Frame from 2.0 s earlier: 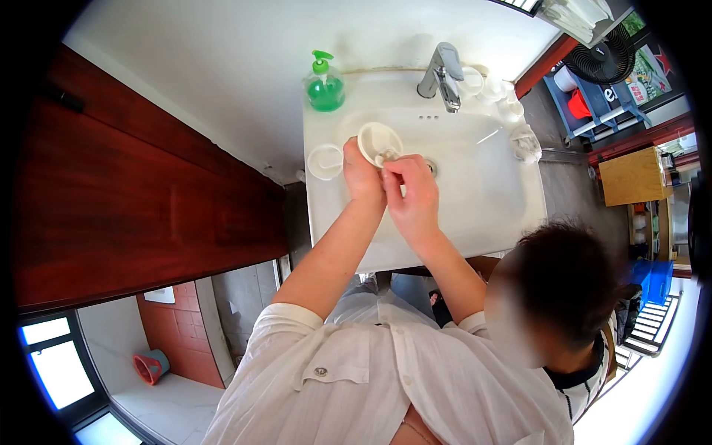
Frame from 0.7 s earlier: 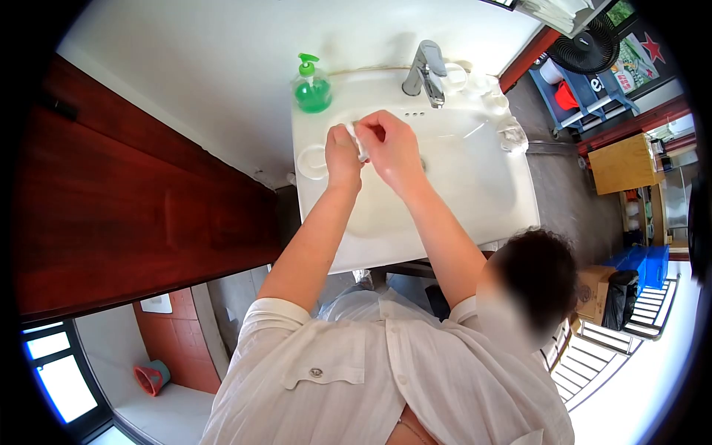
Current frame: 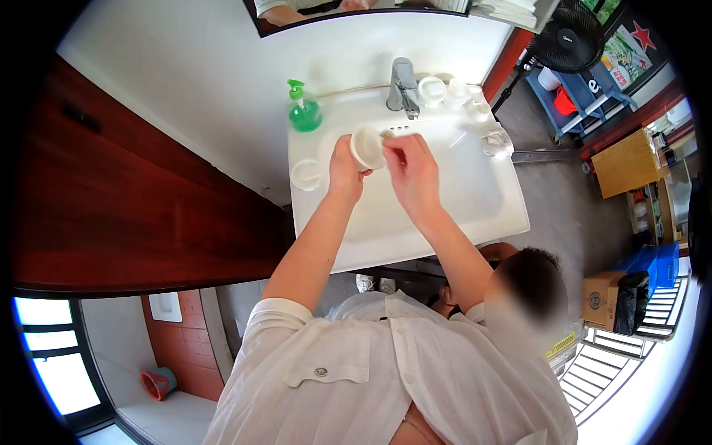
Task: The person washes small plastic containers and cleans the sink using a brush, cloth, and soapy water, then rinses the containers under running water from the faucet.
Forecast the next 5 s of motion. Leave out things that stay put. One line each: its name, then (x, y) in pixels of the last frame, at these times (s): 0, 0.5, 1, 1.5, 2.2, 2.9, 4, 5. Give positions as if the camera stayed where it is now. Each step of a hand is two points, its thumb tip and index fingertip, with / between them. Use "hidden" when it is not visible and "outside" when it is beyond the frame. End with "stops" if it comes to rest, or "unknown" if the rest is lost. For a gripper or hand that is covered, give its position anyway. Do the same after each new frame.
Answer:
white plastic cup-shaped container: (368, 148) (373, 152) (361, 144) (357, 151) (349, 144) (366, 152) (353, 166) (363, 162)
small white cloth wad: (386, 139) (416, 170) (387, 187) (347, 171) (354, 133) (370, 188) (389, 162) (374, 130)
left hand: (348, 134)/(363, 136) (353, 140)/(368, 136) (339, 128)/(355, 124) (338, 136)/(350, 131) (350, 132)/(363, 134) (361, 144)/(356, 135) (338, 144)/(364, 154) (345, 133)/(381, 146)
right hand: (388, 152)/(392, 150) (419, 180)/(424, 180) (392, 197)/(395, 194) (353, 184)/(356, 180) (361, 140)/(366, 139) (388, 151)/(382, 154) (392, 166)/(400, 155) (384, 141)/(388, 136)

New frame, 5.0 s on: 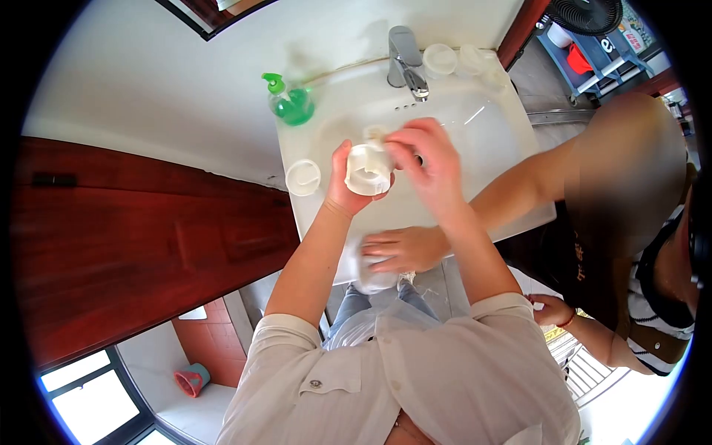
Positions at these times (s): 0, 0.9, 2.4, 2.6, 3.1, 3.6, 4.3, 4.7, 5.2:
white plastic cup-shaped container: (368, 169) (365, 164) (348, 187) (356, 189) (353, 195) (347, 188) (341, 187) (347, 205) (381, 218)
small white cloth wad: (376, 136) (390, 165) (358, 179) (382, 181) (380, 169) (375, 170) (355, 185) (377, 201) (404, 213)
left hand: (341, 136)/(388, 146) (332, 158)/(351, 143) (341, 185)/(335, 170) (340, 189)/(331, 166) (343, 195)/(329, 168) (351, 196)/(325, 160) (337, 190)/(327, 158) (362, 213)/(324, 177) (380, 233)/(361, 182)
right hand: (391, 148)/(396, 141) (387, 174)/(393, 171) (363, 187)/(368, 174) (384, 169)/(389, 162) (381, 175)/(386, 169) (380, 186)/(382, 174) (355, 200)/(367, 188) (383, 192)/(388, 179) (403, 225)/(413, 196)

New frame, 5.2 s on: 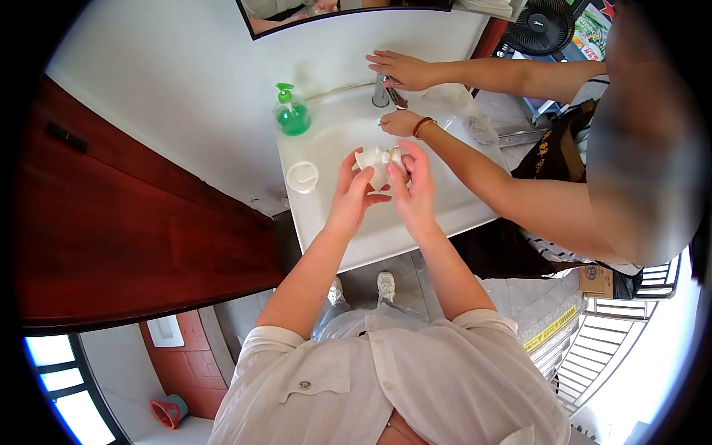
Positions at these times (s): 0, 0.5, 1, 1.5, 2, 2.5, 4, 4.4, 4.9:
white plastic cup-shaped container: (376, 167) (377, 183) (334, 176) (286, 205) (296, 170) hidden (368, 184) (410, 144) (410, 144)
shallow round white plastic lid: (301, 177) (301, 177) (301, 177) (301, 177) (325, 154) hidden (378, 163) stops
small white cloth wad: (394, 157) (399, 159) (404, 182) (408, 198) (342, 166) hidden (398, 164) (427, 161) (398, 132)
left hand: (376, 175)/(359, 150) (382, 201)/(365, 164) (335, 179)/(321, 161) (264, 201)/(284, 189) (277, 164)/(296, 161) (402, 138)/(396, 143) (371, 181)/(359, 184) (401, 185)/(386, 179) (376, 191)/(374, 191)
right hand: (394, 165)/(400, 146) (399, 159)/(397, 155) (392, 221)/(393, 209) (407, 195)/(405, 193) (323, 150)/(325, 144) (318, 25)/(322, 26) (400, 150)/(405, 154) (419, 156)/(422, 163) (366, 132)/(372, 141)

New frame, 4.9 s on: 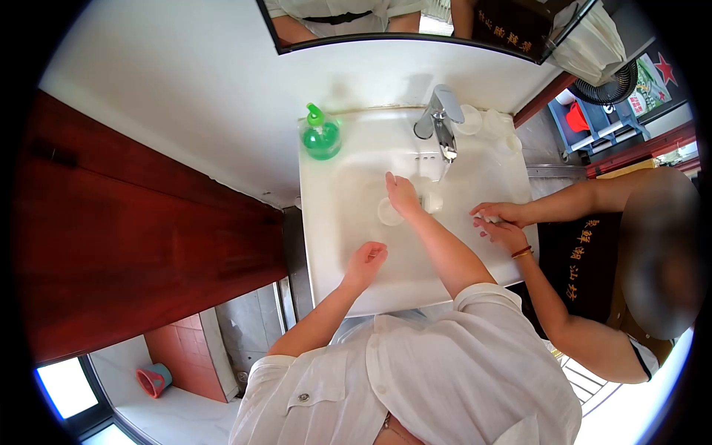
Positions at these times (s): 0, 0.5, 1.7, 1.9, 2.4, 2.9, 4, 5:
shallow round white plastic lid: (389, 211) (389, 211) (389, 211) (389, 211) (389, 211) (389, 211) hidden (393, 228)
small white cloth wad: (420, 187) (391, 150) (368, 131) stops
left hand: (385, 252)/(383, 248) (382, 250)/(385, 248) (390, 248)/(391, 248) (387, 247)/(389, 247) (392, 247)/(393, 249) (394, 223)/(397, 223) (437, 174)/(443, 176) (374, 250)/(370, 239)
right hand: (384, 176)/(391, 185) (387, 154)/(393, 147) (458, 152)/(437, 140) (458, 160)/(438, 147) (447, 154)/(432, 145) (462, 139)/(457, 142) (448, 177)/(445, 169) (392, 233)/(410, 224)

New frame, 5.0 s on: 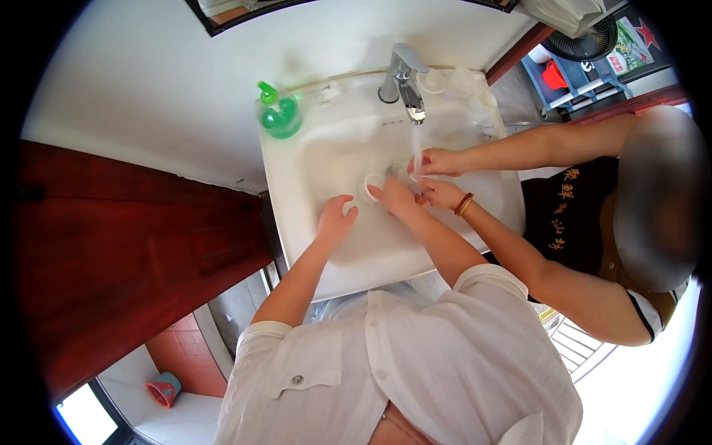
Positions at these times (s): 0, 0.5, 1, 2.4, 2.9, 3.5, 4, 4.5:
white plastic cup-shaped container: hidden hidden hidden (376, 194) (394, 187) (403, 194) (413, 188) (413, 188)
shallow round white plastic lid: (374, 186) (381, 177) (362, 167) (362, 167) (362, 167) (367, 168) (380, 181) (388, 176)
left hand: (355, 209)/(350, 198) (363, 230)/(362, 220) (363, 229)/(362, 219) (370, 198)/(366, 198) (384, 192)/(386, 203) (375, 184)/(371, 157) (375, 162)/(372, 174) (389, 171)/(377, 161)
right hand: (372, 191)/(390, 180) (378, 188)/(396, 185) (391, 223)/(398, 213) (381, 202)/(384, 195) (394, 189)/(405, 179) (400, 188)/(402, 196) (421, 163)/(423, 166) (399, 174)/(401, 188)

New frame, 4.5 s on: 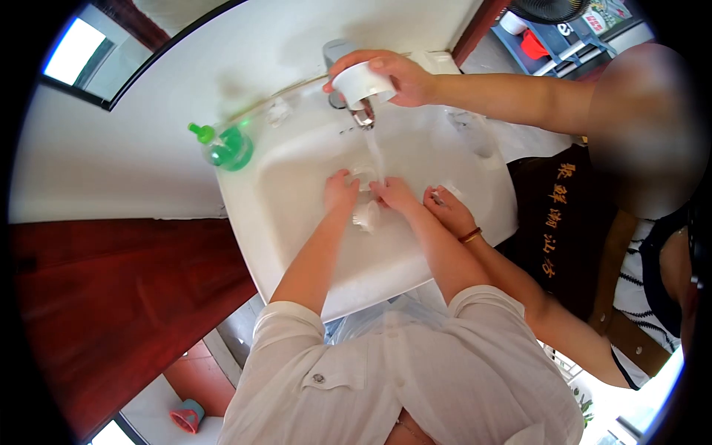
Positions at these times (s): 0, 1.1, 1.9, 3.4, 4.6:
shallow round white plastic lid: (363, 180) (357, 183) (346, 192) (350, 179) (366, 183)
left hand: (356, 183)/(344, 173) (366, 198)/(345, 184) (345, 210)/(326, 194) (345, 177)/(329, 176) (351, 171)/(356, 173)
right hand: (368, 184)/(374, 197) (373, 185)/(374, 183) (361, 185)/(362, 177) (389, 164)/(397, 156) (367, 183)/(370, 177)

